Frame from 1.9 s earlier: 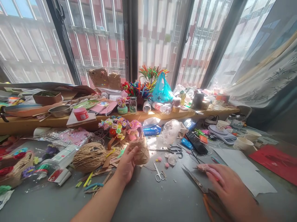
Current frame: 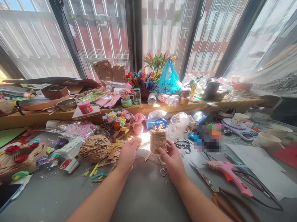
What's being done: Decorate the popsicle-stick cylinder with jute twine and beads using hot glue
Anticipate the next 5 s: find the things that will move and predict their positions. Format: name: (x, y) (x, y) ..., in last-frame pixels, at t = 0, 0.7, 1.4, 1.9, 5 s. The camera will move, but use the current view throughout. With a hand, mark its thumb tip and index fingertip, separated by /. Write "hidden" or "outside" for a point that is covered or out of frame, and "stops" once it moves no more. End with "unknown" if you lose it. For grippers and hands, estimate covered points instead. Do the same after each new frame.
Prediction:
twine-wrapped popsicle-stick cylinder: (158, 141) (153, 144) (153, 146) (145, 141) (144, 141)
left hand: (140, 139)/(141, 143) (151, 149)/(146, 134) (150, 149)/(150, 137) (139, 139)/(146, 136) (138, 139)/(143, 135)
right hand: (160, 147)/(164, 139) (155, 153)/(160, 142) (158, 150)/(158, 143) (164, 145)/(160, 147) unknown

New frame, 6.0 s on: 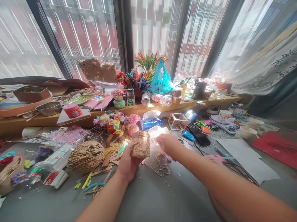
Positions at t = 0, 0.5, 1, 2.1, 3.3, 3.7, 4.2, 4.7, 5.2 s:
clear plastic bag of beads: (156, 148) (158, 154) (153, 139) (157, 156) (158, 162) (159, 159) stops
left hand: (135, 142)/(142, 140) (139, 143)/(146, 143) (135, 142)/(142, 139) (128, 141)/(141, 136) (138, 143)/(145, 142) stops
right hand: (156, 146)/(156, 141) (153, 147)/(153, 142) (152, 138)/(152, 134) (161, 157)/(161, 160) (155, 169)/(153, 161) (160, 170)/(156, 161) (158, 167)/(154, 158) (160, 157)/(156, 157) (159, 159)/(156, 159)

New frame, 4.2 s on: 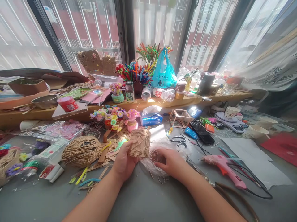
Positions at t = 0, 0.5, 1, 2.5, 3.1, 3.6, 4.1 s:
right hand: (156, 165)/(152, 155) (158, 154)/(154, 155) (157, 156)/(155, 156) (158, 157)/(161, 161) (157, 158)/(154, 161) (157, 158)/(156, 162) (159, 159)/(159, 162)

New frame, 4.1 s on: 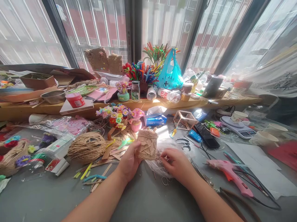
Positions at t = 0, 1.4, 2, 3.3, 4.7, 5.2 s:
twine-wrapped popsicle-stick cylinder: (147, 144) (148, 145) (148, 145) (152, 150) (155, 152) (154, 152)
left hand: (142, 141)/(148, 139) (142, 141)/(149, 137) (142, 141)/(149, 139) (151, 146)/(155, 138) stops
right hand: (163, 159)/(162, 163) (163, 157)/(167, 163) (162, 157)/(158, 157) (161, 156)/(158, 156) (162, 158)/(160, 160) (163, 157)/(161, 158)

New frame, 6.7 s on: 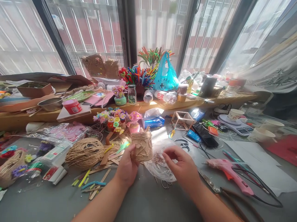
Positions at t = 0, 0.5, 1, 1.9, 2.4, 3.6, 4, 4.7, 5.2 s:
twine-wrapped popsicle-stick cylinder: (142, 147) (142, 147) (142, 147) (143, 148) (143, 147) (144, 145) (146, 142) (147, 146) (151, 151)
left hand: (137, 142)/(142, 139) (137, 143)/(142, 139) (138, 144)/(143, 142) (138, 144)/(143, 138) (139, 144)/(144, 138) (144, 150)/(146, 138) (140, 146)/(144, 136) (154, 157)/(145, 139) (158, 161)/(146, 140)
right hand: (163, 154)/(162, 157) (158, 176)/(157, 182) (156, 162)/(156, 167) (157, 155)/(158, 155) (161, 151)/(161, 154) (164, 152)/(165, 153) (163, 152)/(164, 153) (161, 154)/(162, 156) (160, 158)/(161, 157)

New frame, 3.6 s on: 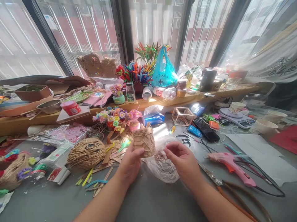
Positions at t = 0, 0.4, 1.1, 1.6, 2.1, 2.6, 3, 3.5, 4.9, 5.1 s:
twine-wrapped popsicle-stick cylinder: (144, 142) (146, 140) (148, 144) (151, 148) (154, 149) stops
left hand: (145, 148)/(146, 136) (140, 144)/(144, 134) (155, 154)/(145, 137) (159, 158)/(147, 138) (160, 160)/(147, 139) (160, 158)/(148, 138) (161, 158)/(150, 139) (160, 159)/(149, 139) (156, 155)/(149, 140) (156, 156)/(149, 140)
right hand: (164, 149)/(166, 150) (163, 149)/(164, 150) (162, 151)/(163, 153) (161, 155)/(161, 154) (159, 155)/(160, 157) (158, 156)/(157, 153) (159, 155)/(157, 154) (161, 153)/(159, 155) (159, 157)/(158, 158) (160, 157)/(158, 159)

